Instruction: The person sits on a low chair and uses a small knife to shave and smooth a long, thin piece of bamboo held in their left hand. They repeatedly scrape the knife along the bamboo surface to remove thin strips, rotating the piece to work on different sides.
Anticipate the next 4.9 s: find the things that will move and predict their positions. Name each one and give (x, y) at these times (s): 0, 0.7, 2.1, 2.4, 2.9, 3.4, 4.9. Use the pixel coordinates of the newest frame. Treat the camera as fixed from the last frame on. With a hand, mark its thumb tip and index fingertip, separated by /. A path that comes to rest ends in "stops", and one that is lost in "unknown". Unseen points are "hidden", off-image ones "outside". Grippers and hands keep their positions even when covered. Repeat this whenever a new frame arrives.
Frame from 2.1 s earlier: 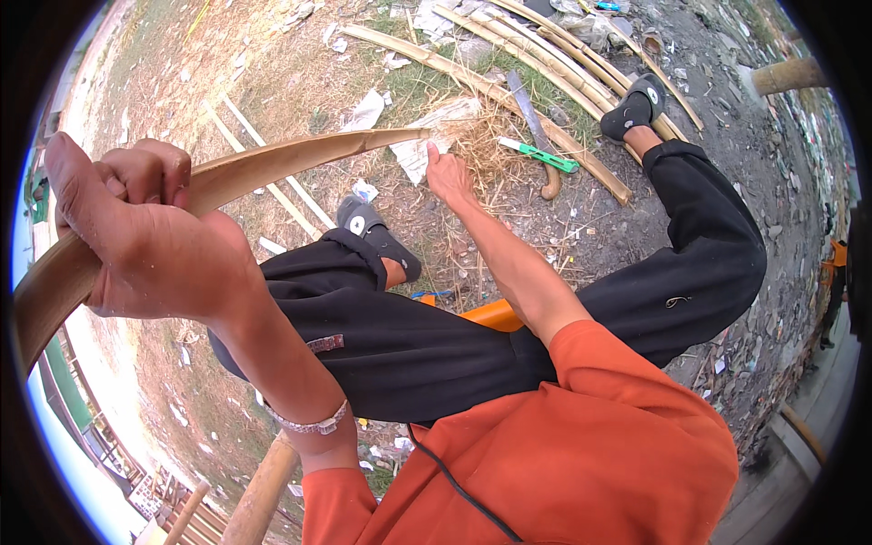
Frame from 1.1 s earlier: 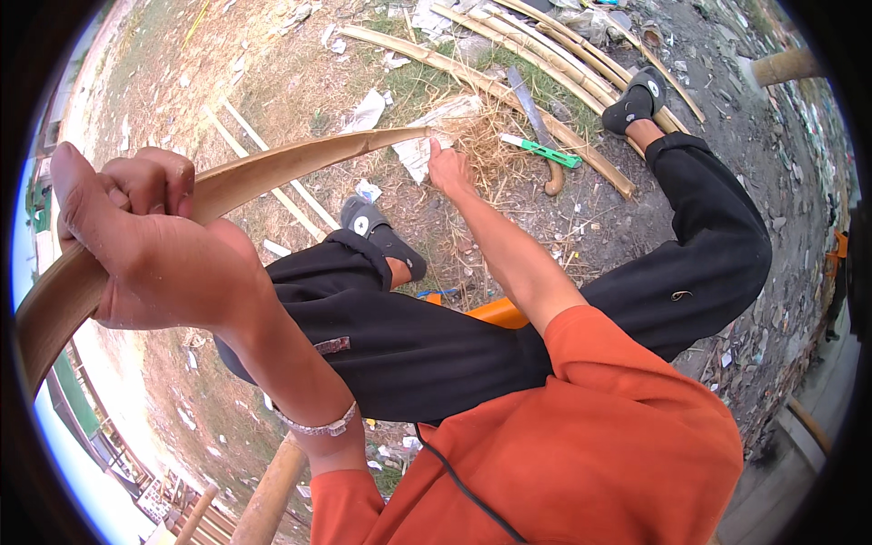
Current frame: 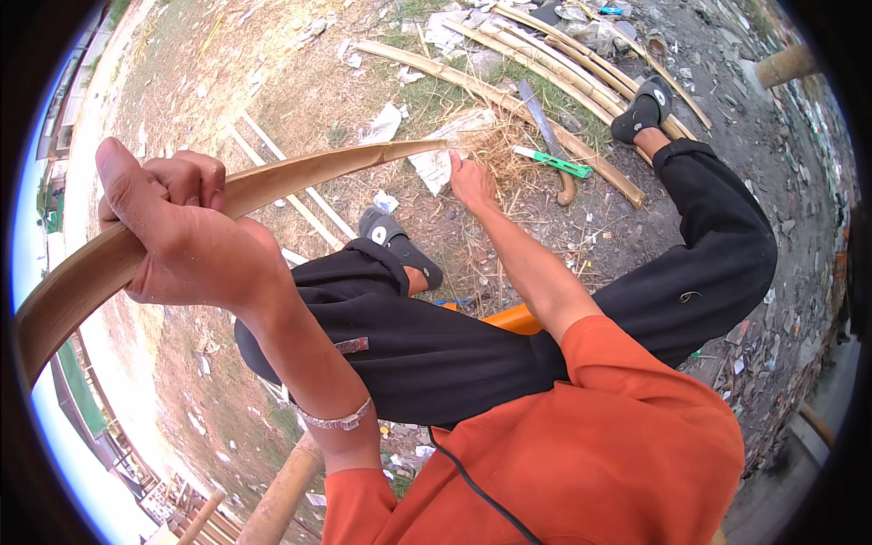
long thin bamboo strip: (266, 183) (283, 187) (313, 177) (293, 175) (315, 165) stops
small blue-handled knife: (451, 151) (418, 151) (431, 152) (447, 163) (449, 169) (427, 143) (434, 148)
left hand: (118, 128)/(163, 215) (72, 257)/(183, 198) (69, 265)/(185, 208) (66, 257)/(171, 211) (75, 303)/(178, 209) (87, 330)/(180, 214) (77, 311)/(180, 212)
right hand: (462, 156)/(472, 174) (427, 155)/(434, 190) (433, 155)/(442, 182) (448, 164)/(458, 186) (449, 170)/(452, 192) (436, 147)/(436, 186) (439, 152)/(439, 182)

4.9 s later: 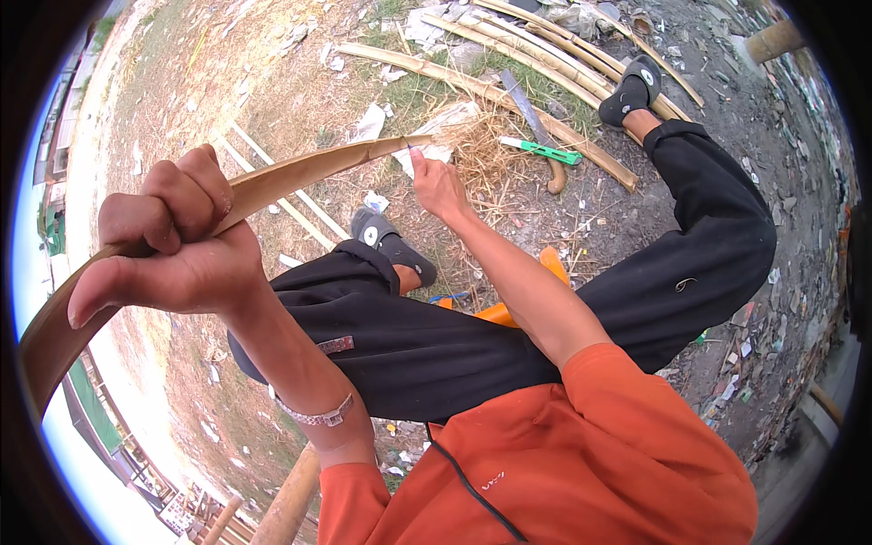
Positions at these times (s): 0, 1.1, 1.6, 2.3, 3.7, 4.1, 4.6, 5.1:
long thin bamboo strip: (266, 185) (270, 192) (268, 194) (270, 191) (271, 181) (276, 181) (278, 179) (282, 174)
small blue-handled knife: (411, 149) (423, 153) (426, 147) (446, 161) (402, 166) (412, 162) (427, 167) (434, 170)
left hand: (81, 337)/(157, 246) (94, 357)/(158, 255) (94, 370)/(158, 266) (106, 382)/(171, 264) (87, 240)/(112, 189) (87, 254)/(120, 186) (88, 259)/(126, 177) (83, 255)/(134, 174)
right hand: (415, 152)/(420, 181) (427, 158)/(435, 179) (431, 151)/(439, 177) (451, 162)/(461, 179) (411, 168)/(421, 208) (418, 165)/(432, 206) (424, 169)/(435, 201) (431, 169)/(439, 201)

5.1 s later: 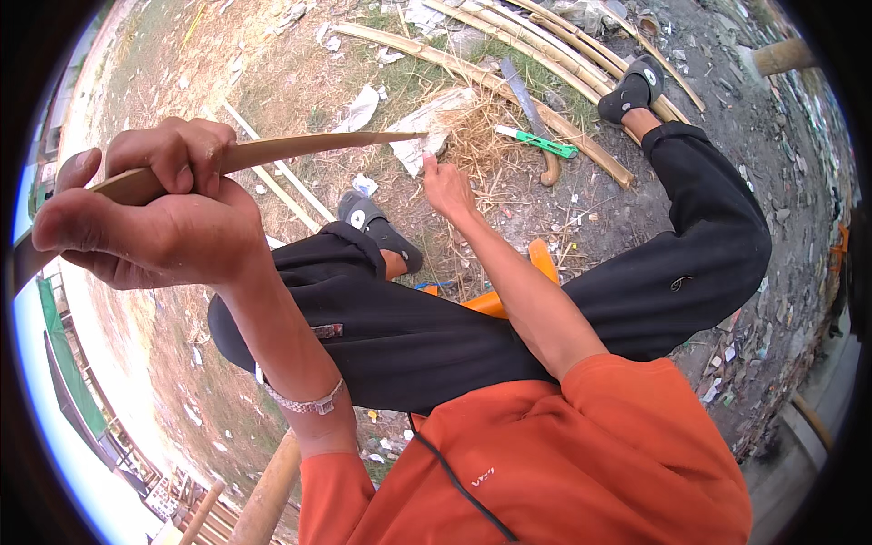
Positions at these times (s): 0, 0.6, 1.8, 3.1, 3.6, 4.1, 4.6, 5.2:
long thin bamboo strip: (266, 150) (268, 143) (199, 187) (203, 208) (218, 201) (220, 202) (224, 197) (217, 201)
small blue-handled knife: (426, 154) (434, 153) (439, 154) (393, 153) (385, 156) (417, 149) (414, 158) (418, 172)
left hand: (50, 245)/(109, 150) (47, 285)/(107, 149) (54, 248)/(96, 181) (49, 256)/(103, 145) (42, 272)/(119, 187) (44, 265)/(131, 187) (43, 280)/(128, 190) (40, 251)/(119, 185)
right hand: (424, 152)/(430, 186) (434, 153)/(436, 178) (440, 153)/(456, 167) (402, 157)/(412, 184) (394, 162)/(405, 188) (423, 159)/(427, 186) (413, 161)/(420, 192) (416, 165)/(424, 191)

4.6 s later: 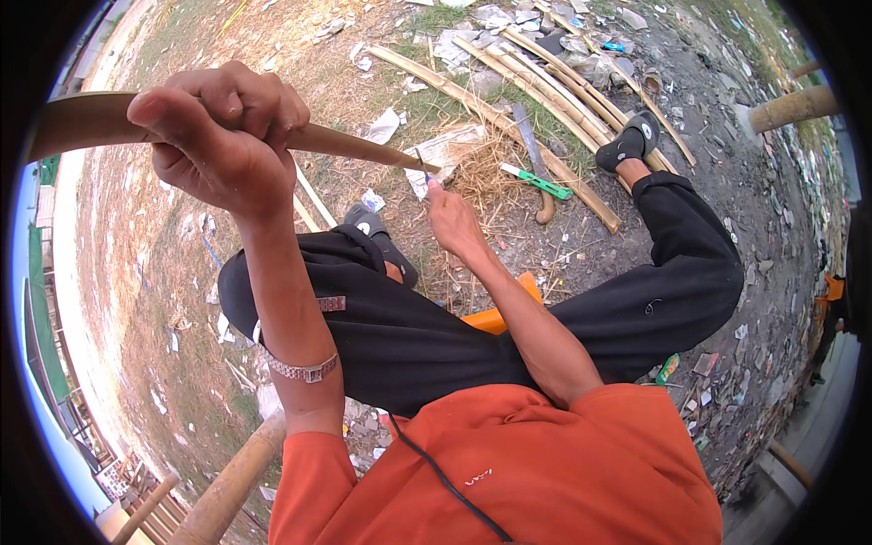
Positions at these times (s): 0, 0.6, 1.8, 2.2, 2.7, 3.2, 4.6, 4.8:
long thin bamboo strip: (322, 139) (306, 145) (298, 152) (288, 156) (302, 151) stops
small blue-handled knife: (429, 177) (429, 192) (421, 170) (428, 178) (434, 183) (432, 178) (447, 183) (446, 186)
left hand: (134, 129)/(226, 111) (131, 111)/(213, 106) (124, 153)/(207, 129) (119, 173)/(195, 150) (117, 175)/(188, 147) (116, 188)/(188, 160) (98, 205)/(187, 173) (92, 202)/(183, 174)
right hand: (429, 179)/(429, 210) (430, 185)/(432, 211) (431, 176)/(435, 205) (429, 185)/(436, 211) (434, 183)/(437, 207) (438, 177)/(444, 202) (449, 183)/(453, 204) (450, 186)/(456, 203)

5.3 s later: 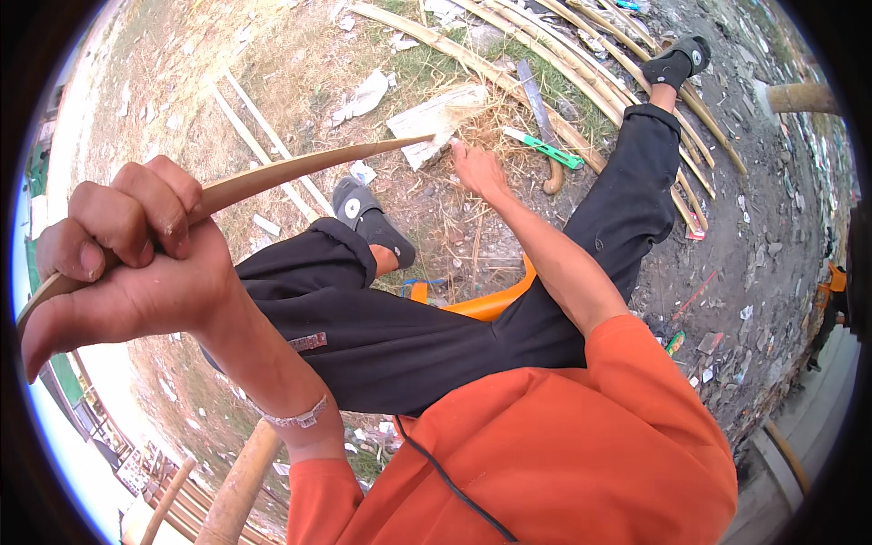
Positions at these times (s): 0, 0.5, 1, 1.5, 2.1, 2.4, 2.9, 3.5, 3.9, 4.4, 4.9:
long thin bamboo strip: (243, 185) (255, 187) (249, 186) (246, 195) (251, 183) (254, 184) (201, 189) (228, 174) (232, 173) (237, 189) (260, 207)
small blue-handled knife: (452, 140) (439, 157) (443, 155) (443, 154) (440, 146) (436, 141) (437, 132) (438, 144) (436, 142) (441, 144) (418, 145)
left hand: (55, 388)/(101, 273) (64, 385)/(102, 271) (56, 373)/(103, 267) (55, 384)/(106, 283) (57, 377)/(101, 261) (59, 381)/(110, 242) unknown
right hand: (455, 143)/(466, 166) (443, 162)/(452, 187) (448, 160)/(455, 176) (450, 153)/(459, 179) (441, 148)/(448, 168) (443, 144)/(453, 161) (443, 133)/(452, 165) (440, 146)/(452, 173) (439, 143)/(448, 164) (443, 139)/(455, 157) (424, 147)/(437, 182)

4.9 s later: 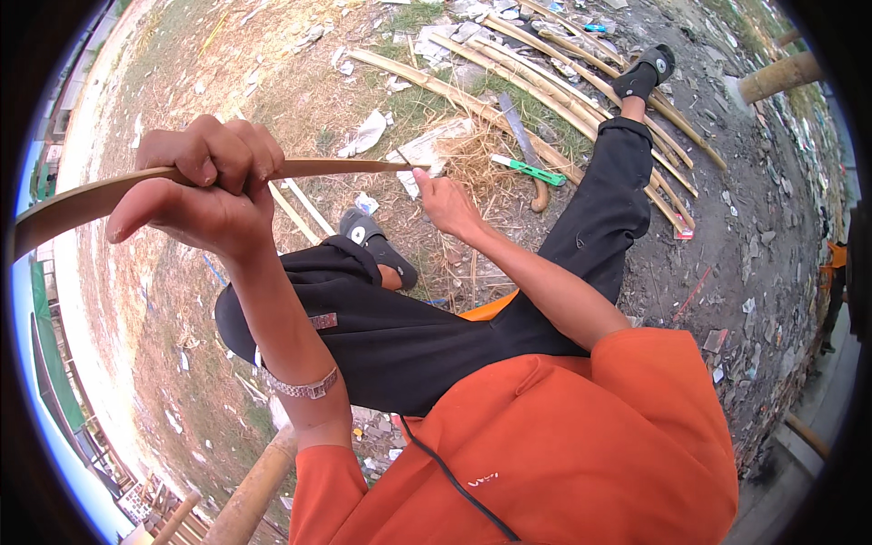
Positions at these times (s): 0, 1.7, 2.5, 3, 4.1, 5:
long thin bamboo strip: (300, 168) (290, 158) (293, 150) (280, 151) (285, 151) (289, 164)
small blue-handled knife: (413, 169) (420, 169) (439, 185) (438, 165) (422, 170) (436, 176)
left hand: (106, 252)/(194, 165) (103, 188)/(184, 147) (93, 223)/(172, 175) (92, 178)/(164, 178) (95, 216)/(172, 181) (90, 291)/(165, 193)
right hand: (417, 169)/(431, 202) (425, 178)/(431, 208) (441, 181)/(452, 205) (438, 175)/(449, 181) (425, 175)/(437, 209) (438, 176)/(450, 202)

